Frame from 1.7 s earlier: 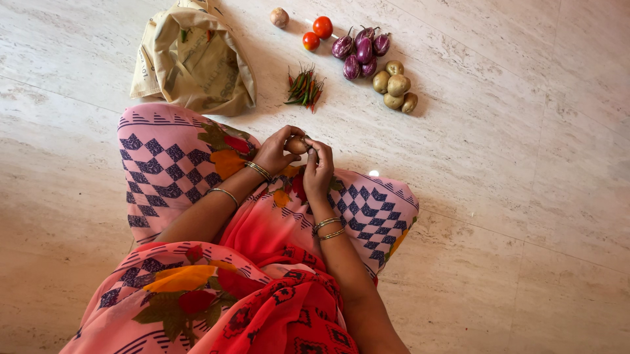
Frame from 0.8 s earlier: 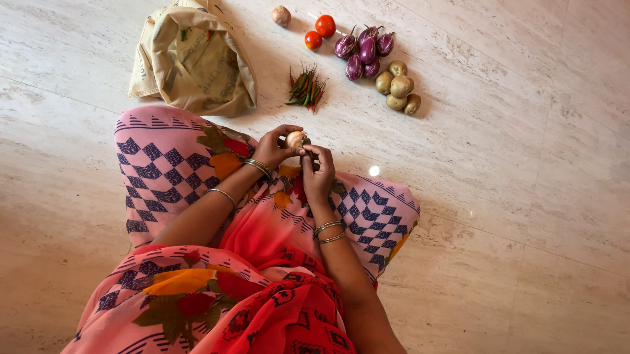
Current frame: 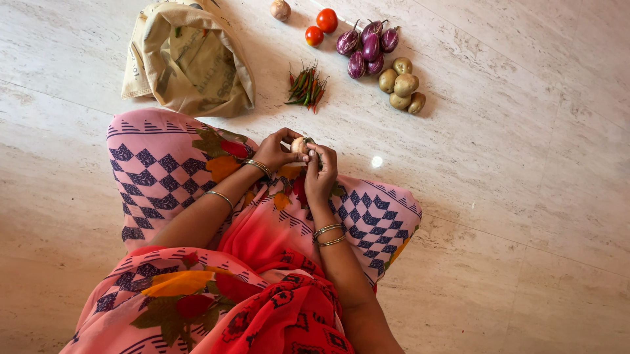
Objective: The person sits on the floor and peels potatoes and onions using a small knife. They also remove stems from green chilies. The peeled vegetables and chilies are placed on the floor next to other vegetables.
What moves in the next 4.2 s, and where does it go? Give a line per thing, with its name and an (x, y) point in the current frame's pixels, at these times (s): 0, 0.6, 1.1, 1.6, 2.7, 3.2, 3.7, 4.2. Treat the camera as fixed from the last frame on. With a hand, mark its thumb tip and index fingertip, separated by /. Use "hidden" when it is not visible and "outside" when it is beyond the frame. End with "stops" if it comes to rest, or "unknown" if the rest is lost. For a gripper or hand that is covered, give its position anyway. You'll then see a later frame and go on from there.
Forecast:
small pale onion: (300, 147) (289, 111) (267, 38) stops
small dark green cloth: (311, 148) (298, 152) (297, 150) (298, 151) (298, 156) stops
left hand: (307, 159)/(300, 139) (289, 121)/(283, 104) (267, 49)/(262, 31) (286, 72)/(280, 48) (217, 56)/(210, 50) (204, 74)/(197, 69) (222, 94)/(216, 84) (220, 86)/(216, 84)
right hand: (314, 153)/(310, 145) (299, 154)/(298, 146) (299, 152)/(298, 146) (298, 152)/(297, 145) (299, 157)/(299, 150) stops

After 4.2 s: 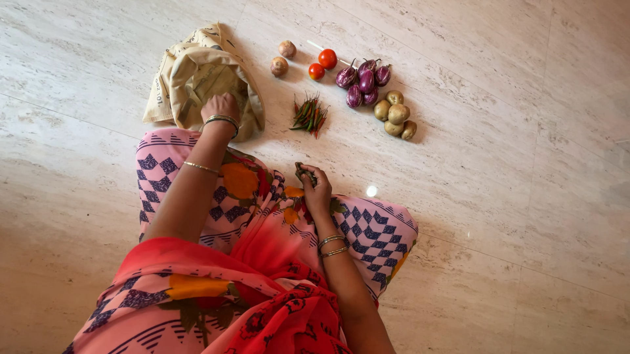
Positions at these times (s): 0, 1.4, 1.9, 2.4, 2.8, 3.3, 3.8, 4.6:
green chili: hidden (303, 158) (298, 159) (296, 157) (297, 146) (306, 106) (306, 112) hidden
left hand: (233, 108)/(228, 106) (293, 169)/(300, 154) (293, 165)/(298, 155) (293, 154)/(296, 154) (296, 145)/(298, 146) (307, 110)/(303, 106) (269, 104)/(265, 102) (220, 113)/(216, 112)
right hand: (303, 174)/(303, 165) (306, 166)/(305, 155) (303, 168)/(300, 155) (299, 171)/(297, 159) (298, 171)/(294, 160) (296, 177)/(291, 166) (294, 178)/(289, 169) (294, 179)/(290, 172)

